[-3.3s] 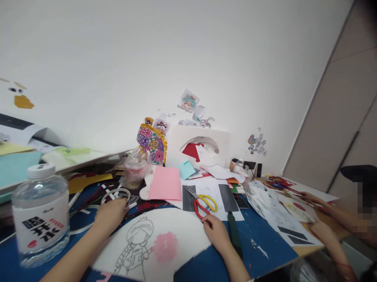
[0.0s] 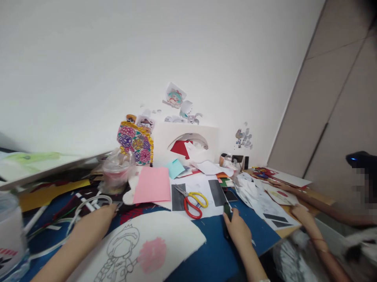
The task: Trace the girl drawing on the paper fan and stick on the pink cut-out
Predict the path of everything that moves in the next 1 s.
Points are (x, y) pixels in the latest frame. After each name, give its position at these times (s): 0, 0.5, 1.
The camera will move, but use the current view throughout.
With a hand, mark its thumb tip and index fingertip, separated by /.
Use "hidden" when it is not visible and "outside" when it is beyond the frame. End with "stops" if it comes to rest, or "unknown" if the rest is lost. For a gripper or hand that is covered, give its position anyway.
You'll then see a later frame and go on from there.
right hand: (227, 213)/(231, 211) (236, 199)/(238, 196) (236, 200)/(239, 197)

